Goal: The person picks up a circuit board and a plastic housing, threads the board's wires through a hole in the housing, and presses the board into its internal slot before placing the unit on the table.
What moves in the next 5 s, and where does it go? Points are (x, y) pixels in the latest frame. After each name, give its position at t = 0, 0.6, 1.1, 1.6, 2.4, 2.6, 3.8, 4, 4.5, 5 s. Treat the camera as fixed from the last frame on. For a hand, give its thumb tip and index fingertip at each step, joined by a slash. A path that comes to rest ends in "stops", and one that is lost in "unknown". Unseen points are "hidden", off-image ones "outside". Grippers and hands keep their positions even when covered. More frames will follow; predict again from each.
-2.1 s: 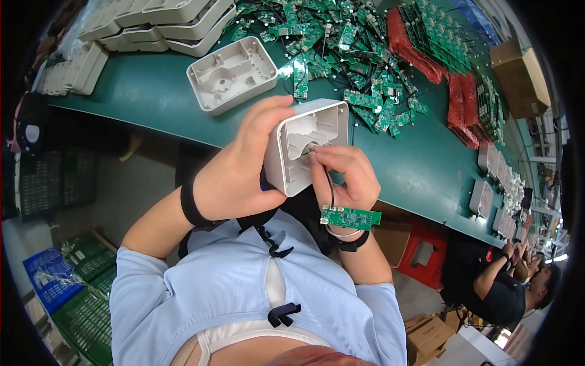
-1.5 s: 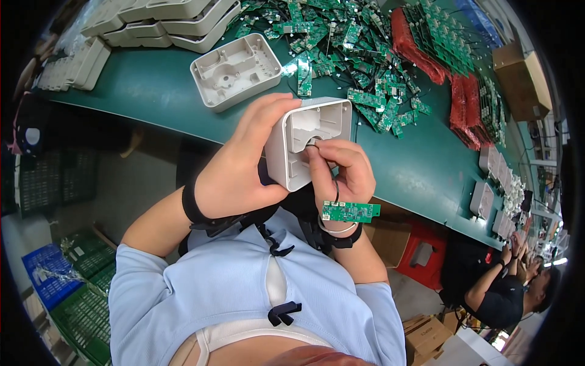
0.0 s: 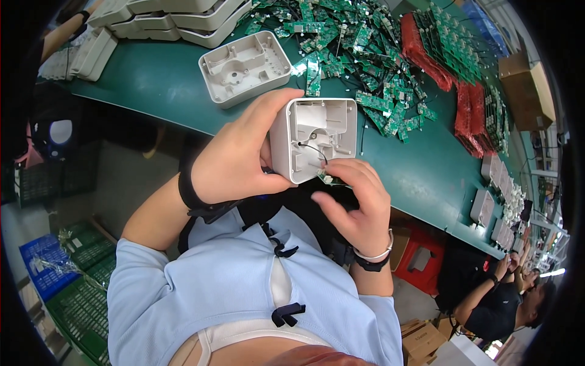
white plastic housing: (315, 139) (308, 134) (312, 145) (468, 190) stops
green circuit board with wire: (331, 180) (308, 182) (305, 196) (457, 212) hidden hidden hidden hidden hidden hidden
white plastic housing: (245, 68) (245, 68) (245, 68) (245, 68) (242, 81) (265, 115) (310, 141) stops
left hand: (285, 181)/(299, 98) (281, 180)/(289, 94) (280, 193)/(280, 101) (197, 113)/(179, 50) (217, 123)/(198, 55) (229, 156)/(221, 76) (267, 176)/(282, 100) stops
right hand: (328, 191)/(325, 173) (306, 189)/(310, 177) (308, 194)/(312, 183) (457, 209)/(460, 208) (382, 133)/(386, 123) (395, 132)/(394, 127) (421, 146)/(425, 140) (415, 145)/(417, 140) (426, 145)/(424, 144) (441, 137)/(443, 135)

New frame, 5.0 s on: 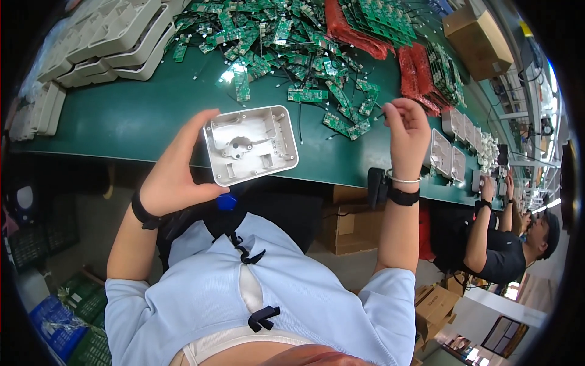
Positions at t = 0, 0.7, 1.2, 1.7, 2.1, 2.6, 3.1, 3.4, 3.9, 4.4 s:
white plastic housing: (250, 145) (254, 149) (259, 151) (259, 154) (260, 156) (257, 151) (254, 150) (252, 149) (252, 149) (248, 143)
green circuit board with wire: (368, 103) (389, 132) (367, 168) (322, 203) (300, 209) (283, 202) (245, 202) (240, 192) (244, 205) (237, 195)
left hand: (222, 188)/(217, 112) (226, 187)/(223, 111) (235, 193)/(237, 110) (240, 197)/(242, 114) (241, 200)/(240, 119) (236, 196)/(234, 112) (230, 195)/(224, 114) (229, 196)/(225, 117) (234, 195)/(227, 113) (236, 189)/(225, 112)
right hand: (388, 105)/(390, 103) (416, 145)/(415, 139) (312, 155)/(322, 146) (266, 169)/(268, 164) (264, 176)/(264, 172) (283, 186)/(290, 177) (255, 202)/(257, 183) (249, 213)/(256, 186) (245, 216)/(252, 183) (257, 190)/(255, 172)

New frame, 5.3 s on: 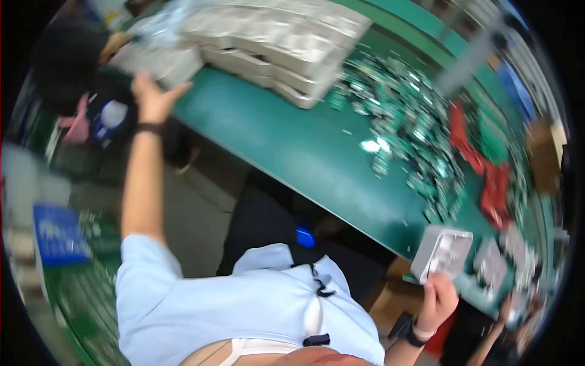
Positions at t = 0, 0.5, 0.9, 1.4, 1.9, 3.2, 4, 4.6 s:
white plastic housing: (442, 254) (466, 261) (471, 247) (485, 261) stops
green circuit board with wire: (416, 279) (446, 277) (455, 261) (473, 274) hidden hidden hidden hidden
white plastic housing: hidden (156, 68) (157, 67) (160, 84) (263, 166) (385, 224) (389, 219) (391, 221)
green circuit board with wire: hidden hidden hidden hidden hidden (450, 235) (437, 233) (423, 231)
white plastic housing: hidden (171, 55) (171, 55) (174, 67) (299, 141) (337, 161) stops
left hand: (182, 85)/(143, 70) (159, 78)/(141, 66) (159, 78)/(140, 66) (157, 95)/(139, 82) (260, 195)/(228, 130) (353, 237)/(380, 192) (359, 236)/(385, 184) (362, 238)/(390, 189)
right hand: (427, 284)/(430, 280) (455, 279)/(458, 277) (462, 264)/(464, 260) (478, 276)/(480, 273) (460, 244)/(469, 232) (424, 244)/(429, 241) (396, 229)/(403, 224) (385, 230)/(392, 227)

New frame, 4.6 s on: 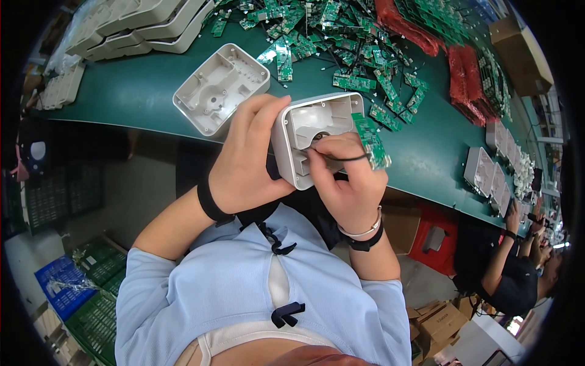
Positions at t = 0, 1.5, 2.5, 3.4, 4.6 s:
white plastic housing: (318, 138) (313, 136) (316, 146) (455, 153) (456, 155)
green circuit board with wire: (370, 141) (327, 181) (313, 198) (449, 176) hidden
white plastic housing: (221, 90) (221, 90) (221, 90) (218, 93) (264, 120)
green circuit board with wire: (385, 117) (385, 117) (385, 117) (385, 117) (437, 124)
left hand: (294, 169)/(291, 95) (289, 168)/(280, 97) (289, 187)/(275, 102) (217, 139)/(176, 71) (246, 171)/(217, 86)
right hand: (315, 152)/(321, 145) (344, 187)/(335, 178) (317, 198)/(319, 183) (453, 177)/(455, 165) (415, 108)/(406, 103)

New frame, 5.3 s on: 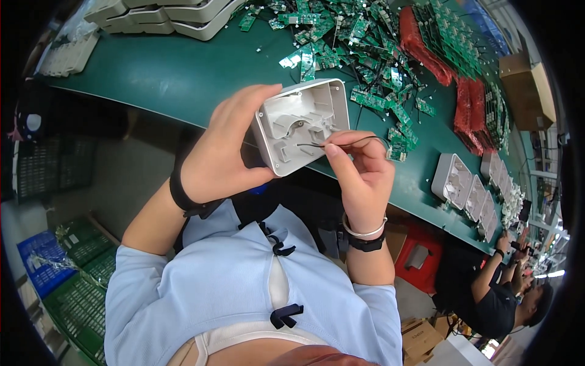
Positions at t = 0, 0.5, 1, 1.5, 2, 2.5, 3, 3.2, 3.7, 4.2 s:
white plastic housing: (302, 126) (304, 128) (303, 129) (302, 128) (304, 131) (298, 126) (298, 128) (324, 149) (419, 169) (429, 182)
green circuit board with wire: (397, 148) (371, 161) (357, 155) (340, 166) (305, 184) (297, 178) (292, 181) (316, 205) (404, 203) (417, 214)
left hand: (274, 168)/(276, 88) (278, 171)/(283, 93) (274, 170)/(280, 94) (269, 165)/(280, 91) (271, 170)/(282, 95) (272, 172)/(270, 93) (268, 176)/(266, 91) (208, 86)/(197, 12) outside (152, 4)/outside
right hand: (327, 152)/(331, 142) (296, 154)/(302, 145) (318, 155)/(340, 125) (327, 179)/(342, 159) (309, 194)/(314, 187) (292, 182)/(304, 166) (291, 181)/(294, 167) (318, 198)/(325, 188) (405, 199)/(413, 195) (419, 212)/(426, 207)

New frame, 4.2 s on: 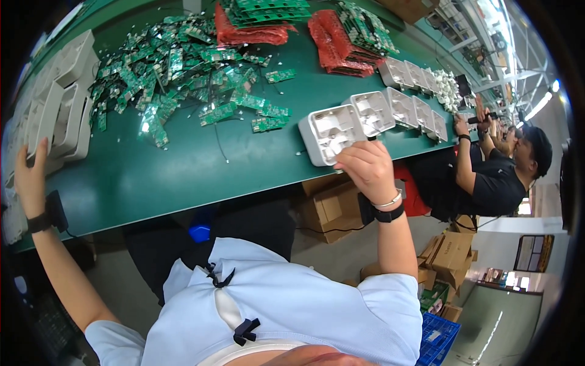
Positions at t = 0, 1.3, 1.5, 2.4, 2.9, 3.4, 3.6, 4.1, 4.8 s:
white plastic housing: (333, 135) (349, 131) stops
white plastic housing: (40, 134) (148, 193) (151, 190) (167, 186) (173, 184) (175, 187) (175, 187) (174, 185) (175, 180)
white plastic housing: (51, 101) (104, 168) stops
green circuit board with wire: (218, 114) (218, 114) (218, 114) (286, 44) (264, 188) (244, 231) (212, 250) (198, 227) (195, 216)
left hand: (42, 144)/(25, 145) (159, 236)/(128, 214) (161, 232)/(131, 211) (170, 230)/(144, 204) (182, 225)/(144, 179) (189, 228)/(140, 174) (192, 229)/(145, 173) (189, 230)/(141, 168) (187, 228)/(141, 168)
right hand: (340, 167)/(343, 159) (259, 154)/(266, 137) (229, 141)/(242, 129) (278, 49)/(264, 52) (206, 186)/(203, 180) (192, 198)/(187, 197) (192, 198)/(184, 198) (205, 210)/(197, 195) (200, 209)/(195, 195)

